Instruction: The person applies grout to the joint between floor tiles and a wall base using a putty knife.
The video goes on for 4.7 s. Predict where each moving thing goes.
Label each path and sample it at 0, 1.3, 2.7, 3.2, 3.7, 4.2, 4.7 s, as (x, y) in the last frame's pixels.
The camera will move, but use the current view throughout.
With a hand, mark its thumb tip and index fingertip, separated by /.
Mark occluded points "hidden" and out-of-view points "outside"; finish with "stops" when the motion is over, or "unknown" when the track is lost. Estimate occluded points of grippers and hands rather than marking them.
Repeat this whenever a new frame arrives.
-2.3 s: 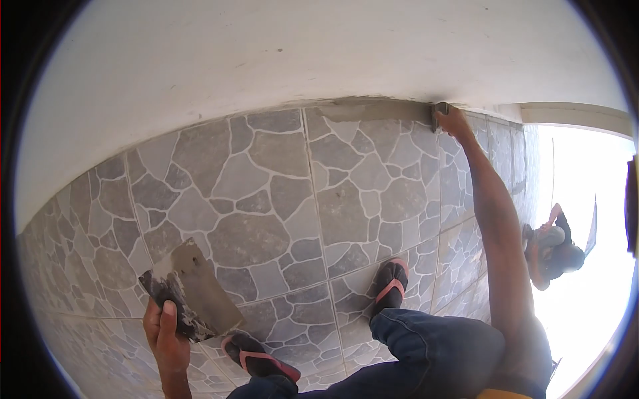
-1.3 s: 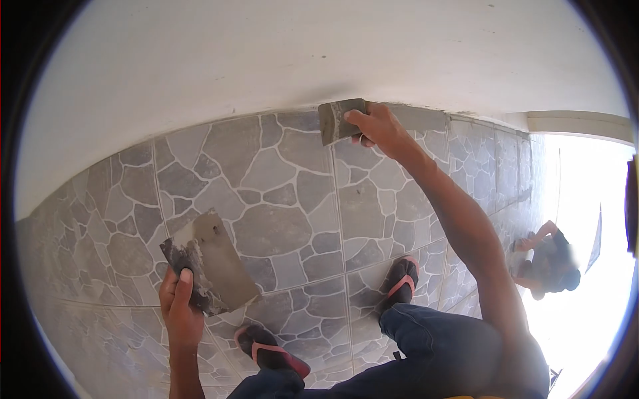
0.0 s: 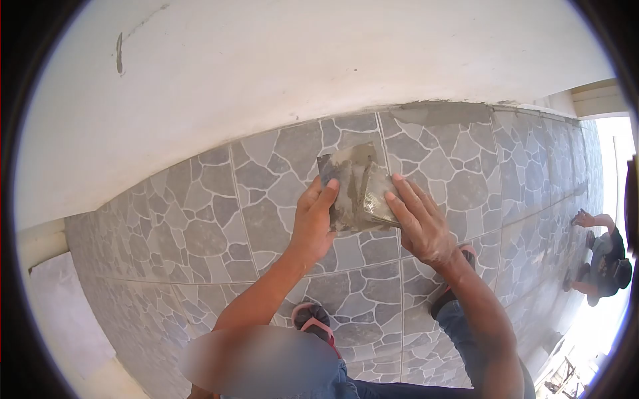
wide rectangular metal scraper plate: (349, 188) (333, 180) (352, 184) (320, 126) (321, 127) (318, 131) (358, 187)
small dark putty knife: (380, 197) (420, 173) (385, 182) (407, 193) (375, 200) (368, 201) (384, 199)
left hand: (336, 180)/(346, 169) (311, 170)/(319, 161) (334, 173)/(344, 165) (293, 132)/(297, 116) (295, 144)/(290, 119) (296, 148)/(296, 126) (331, 200)/(355, 182)
right hand: (405, 215)/(392, 192) (426, 187)/(423, 174) (398, 208)/(394, 176) (423, 210)/(412, 193) (400, 208)/(380, 197) (390, 211)/(374, 196) (393, 199)/(378, 185)

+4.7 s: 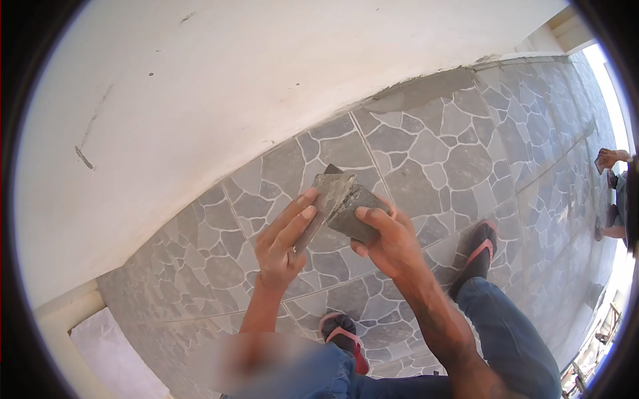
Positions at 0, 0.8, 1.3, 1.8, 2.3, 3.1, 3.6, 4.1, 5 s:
wide rectangular metal scraper plate: (321, 207) (325, 202) (323, 195) (307, 200) stops
small dark putty knife: (356, 210) (359, 212) (385, 190) (393, 116) (380, 129) (381, 108) (378, 106) (372, 111) (355, 124)
left hand: (301, 225)/(312, 206) (297, 228)/(315, 202) (298, 219)/(305, 196) (295, 202)/(291, 197) (293, 200)/(292, 196) (294, 200)/(292, 198) stops
right hand: (364, 210)/(350, 196) (374, 211)/(361, 206) (414, 195)/(394, 187) (397, 132)/(399, 107) (402, 129)/(385, 119) (378, 125)/(390, 101) (374, 129)/(376, 106) (384, 125)/(379, 117) (362, 137)/(361, 126)

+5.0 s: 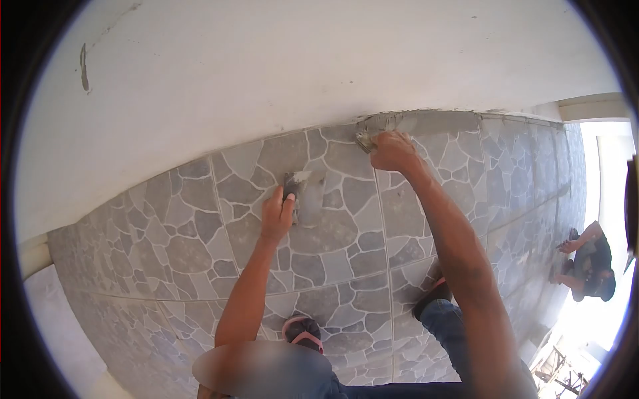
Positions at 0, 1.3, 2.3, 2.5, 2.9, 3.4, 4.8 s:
wide rectangular metal scraper plate: (305, 198) (304, 198) (305, 198) (304, 198) (292, 222) (269, 230) (278, 206)
small dark putty knife: (371, 136) (362, 140) (410, 119) (381, 121) (314, 136) (284, 161) (447, 134)
left hand: (291, 195)/(287, 195) (289, 195)/(286, 193) (291, 196)/(287, 194) (290, 196)/(286, 197) (278, 221)/(280, 222) (252, 233)/(256, 220) (257, 200)/(262, 185)
right hand: (376, 150)/(375, 139) (370, 153)/(370, 142) (410, 124)/(416, 118) (381, 127)/(386, 122) (291, 145)/(294, 142) (292, 162)/(294, 161) (446, 144)/(448, 137)

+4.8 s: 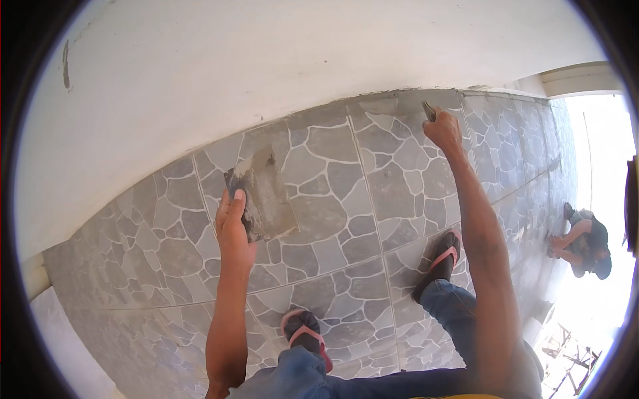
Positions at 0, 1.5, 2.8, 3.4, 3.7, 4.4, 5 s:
wide rectangular metal scraper plate: (261, 195) (254, 224) (249, 235) (237, 243) (224, 249) (208, 248) (186, 260)
small dark putty knife: (429, 112) (464, 100) (451, 97) (421, 98) (395, 100) (279, 118) (210, 171)
left hand: (239, 190)/(244, 175) (234, 220)/(238, 209) (227, 234)/(229, 219) (213, 242)/(217, 226) (200, 249)/(205, 231) (186, 250)/(190, 232) (164, 263)/(167, 244)
right hand: (429, 121)/(431, 114) (462, 94)/(467, 99) (450, 91)/(457, 99) (420, 95)/(429, 104) (392, 98)/(401, 99) (266, 137)/(274, 129) (211, 163)/(216, 168)

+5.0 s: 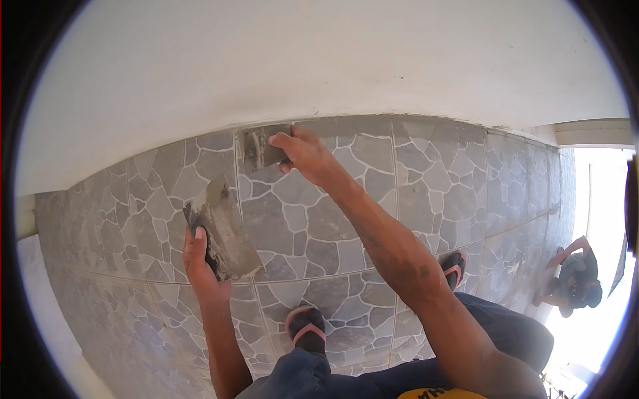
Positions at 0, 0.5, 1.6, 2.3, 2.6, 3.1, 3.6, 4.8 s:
wide rectangular metal scraper plate: (223, 231) (290, 219) (309, 269) (310, 279) (326, 266) (319, 264) (312, 263) (339, 253)
small dark putty knife: (268, 146) (446, 147) (473, 129) (476, 127) (457, 131) (471, 126) (492, 131) (493, 147)
left hand: (198, 229)/(202, 210) (268, 213)/(271, 194) (295, 275)/(281, 260) (295, 286)/(275, 264) (316, 270)/(293, 247) (309, 268)/(285, 246) (304, 268)/(280, 248) (332, 252)/(313, 230)
right hand: (273, 138)/(272, 145) (457, 139)/(446, 138) (472, 133)/(478, 128) (473, 132)/(478, 130) (459, 137)/(461, 132) (465, 135)/(471, 130) (490, 134)/(491, 136) (495, 149)/(497, 149)

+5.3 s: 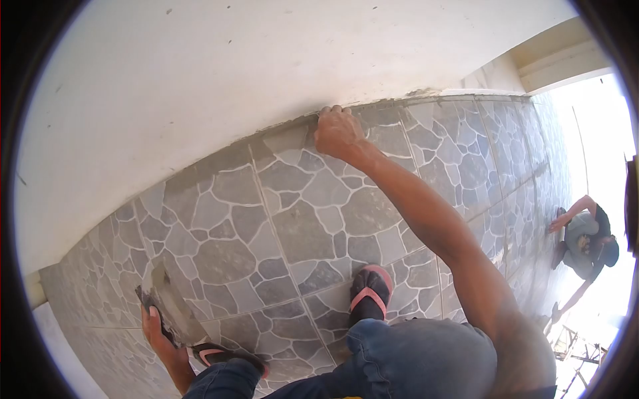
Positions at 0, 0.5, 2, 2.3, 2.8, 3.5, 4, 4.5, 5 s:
wide rectangular metal scraper plate: (170, 306) (168, 309) (164, 314) (162, 315) (162, 316) (164, 317) (161, 317) (141, 325) (127, 320)
small dark putty knife: (319, 124) (370, 103) (357, 123) (302, 119) (351, 113) (392, 108) (350, 115) (298, 128) (206, 167)
left hand: (147, 309)/(149, 289) (148, 312)/(148, 294) (143, 317)/(144, 300) (141, 318)/(141, 300) (141, 318)/(141, 299) (143, 322)/(144, 305) (142, 323)/(138, 304) (124, 328)/(123, 312) (114, 321)/(116, 308)
right hand: (325, 129)/(333, 120) (367, 111)/(374, 110) (359, 128)/(370, 121) (301, 136)/(310, 123) (348, 124)/(360, 113) (384, 117)/(395, 113) (252, 163)/(260, 150) (292, 139)/(307, 132) (203, 180)/(218, 161)

